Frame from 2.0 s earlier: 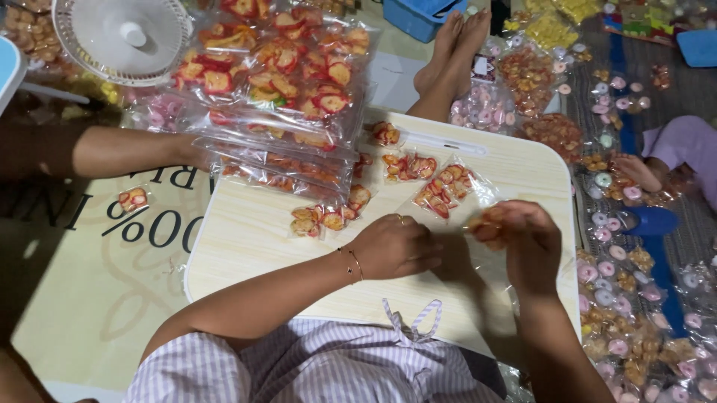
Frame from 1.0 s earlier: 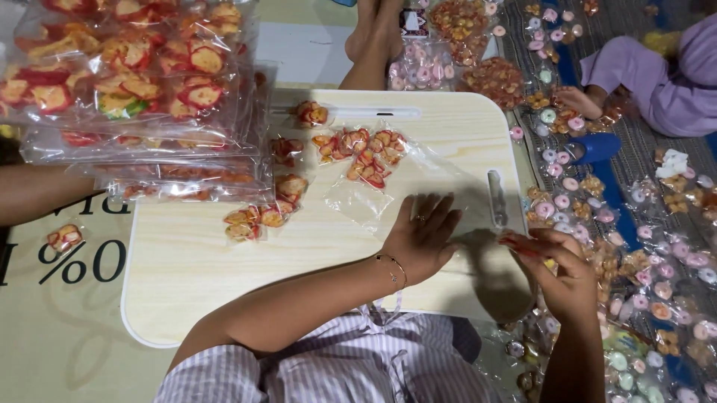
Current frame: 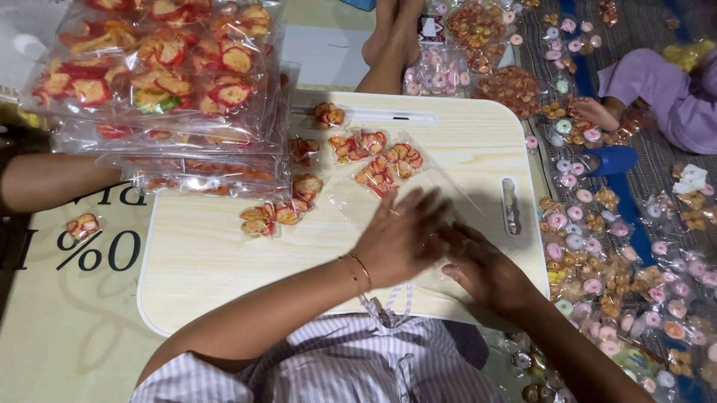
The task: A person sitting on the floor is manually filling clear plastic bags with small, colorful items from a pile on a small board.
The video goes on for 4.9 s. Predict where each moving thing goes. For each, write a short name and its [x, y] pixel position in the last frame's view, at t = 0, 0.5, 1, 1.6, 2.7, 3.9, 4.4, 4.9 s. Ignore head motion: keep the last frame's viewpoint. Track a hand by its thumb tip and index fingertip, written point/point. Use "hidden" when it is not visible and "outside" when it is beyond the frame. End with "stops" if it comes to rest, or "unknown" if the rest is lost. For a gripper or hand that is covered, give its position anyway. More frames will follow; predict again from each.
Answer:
small wrapped packet of red-edged crackers: [446, 243] [397, 238] [389, 248] [387, 239] [375, 225] hidden hidden hidden
left hand: [443, 251]/[445, 208] [375, 213]/[370, 179] [375, 222]/[380, 198] [382, 236]/[379, 189] [379, 232]/[381, 190] [372, 223]/[383, 194] stops
right hand: [451, 274]/[439, 245] [412, 259]/[396, 233] [415, 253]/[395, 248] [403, 243]/[398, 225] [390, 247]/[381, 237] [397, 239]/[382, 209] [396, 239]/[393, 200] [398, 231]/[401, 189]

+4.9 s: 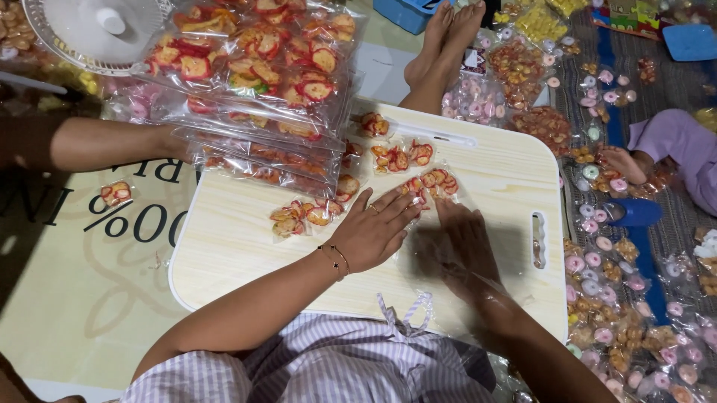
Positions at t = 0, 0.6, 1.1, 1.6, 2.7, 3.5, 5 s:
small wrapped packet of red-edged crackers: [420, 152] [420, 152] [420, 152] [420, 152] [420, 152] [420, 152] [467, 224]
left hand: [403, 232]/[419, 205] [403, 233]/[419, 209] [406, 238]/[420, 208] [410, 240]/[419, 209] [408, 239]/[421, 206] [409, 243]/[416, 207] [412, 230]/[422, 223]
right hand: [425, 244]/[437, 204] [416, 256]/[412, 231] [404, 266]/[402, 239] [437, 247]/[427, 227] [408, 243]/[423, 209] [470, 312]/[452, 272] [453, 230]/[471, 216]

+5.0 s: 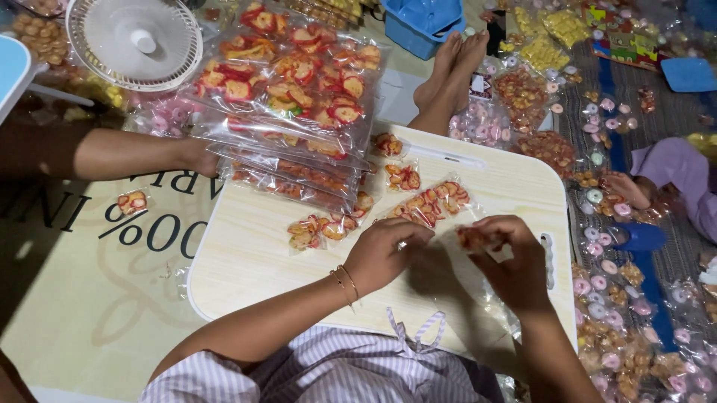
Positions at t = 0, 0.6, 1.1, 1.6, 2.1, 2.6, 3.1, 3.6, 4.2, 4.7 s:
small wrapped packet of red-edged crackers: [477, 238] [437, 225] [436, 232] [432, 231] [428, 229] [429, 225] [429, 229] [428, 230] [429, 230] [435, 237]
left hand: [424, 243]/[434, 237] [426, 245]/[424, 228] [430, 253]/[428, 235] [428, 253]/[426, 235] [419, 249]/[419, 236] [422, 245]/[420, 232] [423, 246]/[420, 233] [426, 246]/[421, 230] [428, 250]/[421, 237] [433, 259]/[428, 241]
right hand: [464, 244]/[481, 231] [452, 240]/[453, 209] [440, 246]/[439, 236] [433, 254]/[437, 242] [434, 255]/[432, 242] [439, 246]/[434, 238] [441, 244]/[438, 235] [442, 242]/[441, 233] [432, 247]/[438, 233] [430, 256]/[439, 230]

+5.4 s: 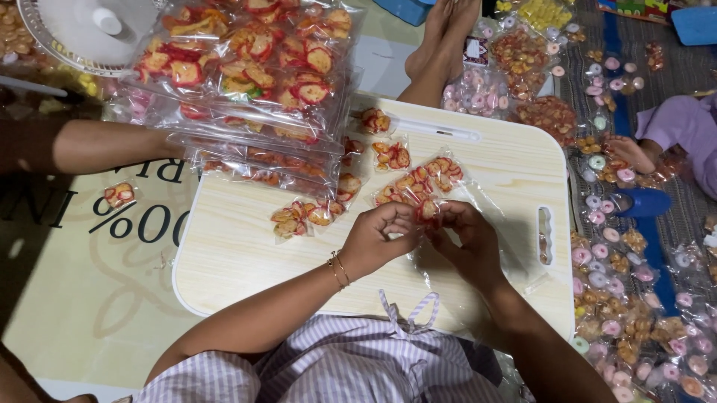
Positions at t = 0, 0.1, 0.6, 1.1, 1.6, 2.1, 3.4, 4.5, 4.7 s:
small wrapped packet of red-edged crackers: [428, 213] [427, 214] [418, 211] [428, 217] [430, 221] [442, 228] [605, 257] [482, 248] [482, 244]
left hand: [419, 240]/[418, 218] [422, 241]/[420, 218] [411, 230]/[412, 220] [414, 225]/[414, 212] [419, 240]/[420, 209] [421, 237]/[430, 220] [471, 288]/[479, 258] [452, 211]/[455, 173] [444, 212]/[446, 179]
right hand: [422, 236]/[431, 211] [426, 234]/[433, 215] [430, 233]/[435, 204] [418, 240]/[427, 208] [435, 234]/[442, 206] [454, 233]/[455, 217] [640, 269]/[641, 252] [479, 295]/[493, 263] [498, 280]/[498, 263]

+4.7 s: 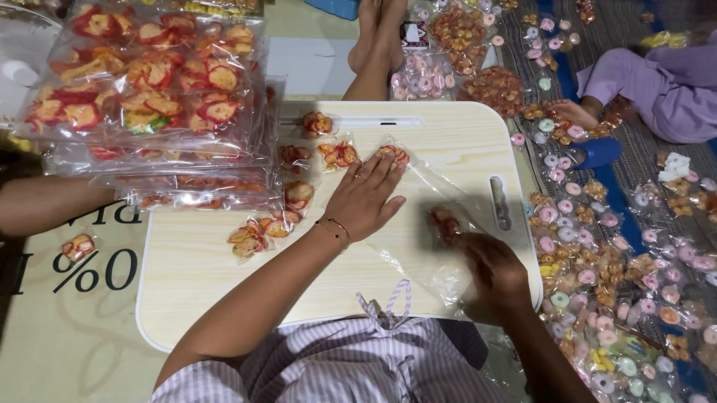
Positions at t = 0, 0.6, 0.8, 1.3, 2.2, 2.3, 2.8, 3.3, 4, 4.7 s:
small wrapped packet of red-edged crackers: [445, 224] [424, 217] [410, 206] [416, 200] [411, 203] [411, 203] [415, 190] [415, 180] [418, 185] [418, 185]
right hand: [465, 257]/[463, 240] [446, 271]/[420, 227] [424, 259]/[411, 219] [428, 252]/[414, 203] [417, 242]/[417, 204] [421, 241]/[419, 210] [416, 232]/[412, 201] [419, 229]/[420, 190] [448, 252]/[428, 212] [460, 139]/[467, 121]

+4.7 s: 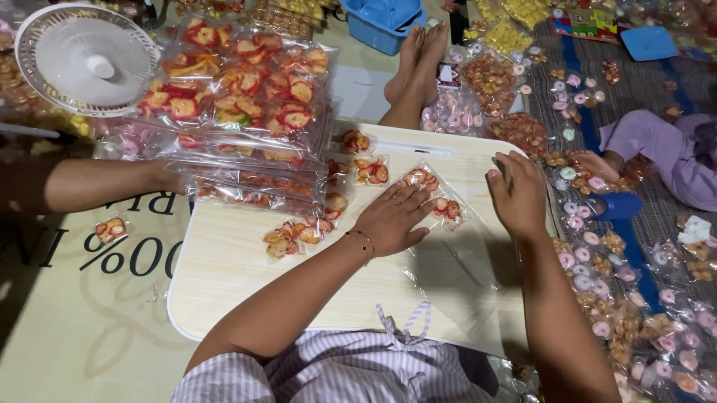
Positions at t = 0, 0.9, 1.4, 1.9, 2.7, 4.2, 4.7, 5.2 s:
small wrapped packet of red-edged crackers: [355, 141] [355, 141] [355, 141] [355, 141] [357, 144] [413, 207] [416, 208] [413, 217]
left hand: [427, 231]/[433, 203] [425, 232]/[435, 206] [425, 232]/[435, 206] [429, 231]/[438, 205] [401, 173]/[372, 150] [414, 216]/[404, 178] [413, 215]/[406, 197] [418, 222]/[409, 198]
right hand: [490, 173]/[497, 158] [484, 181]/[492, 162] [484, 180]/[492, 162] [485, 181]/[491, 164] [484, 185]/[491, 168] [427, 210]/[431, 180] [418, 215]/[417, 207] [418, 215]/[415, 209]

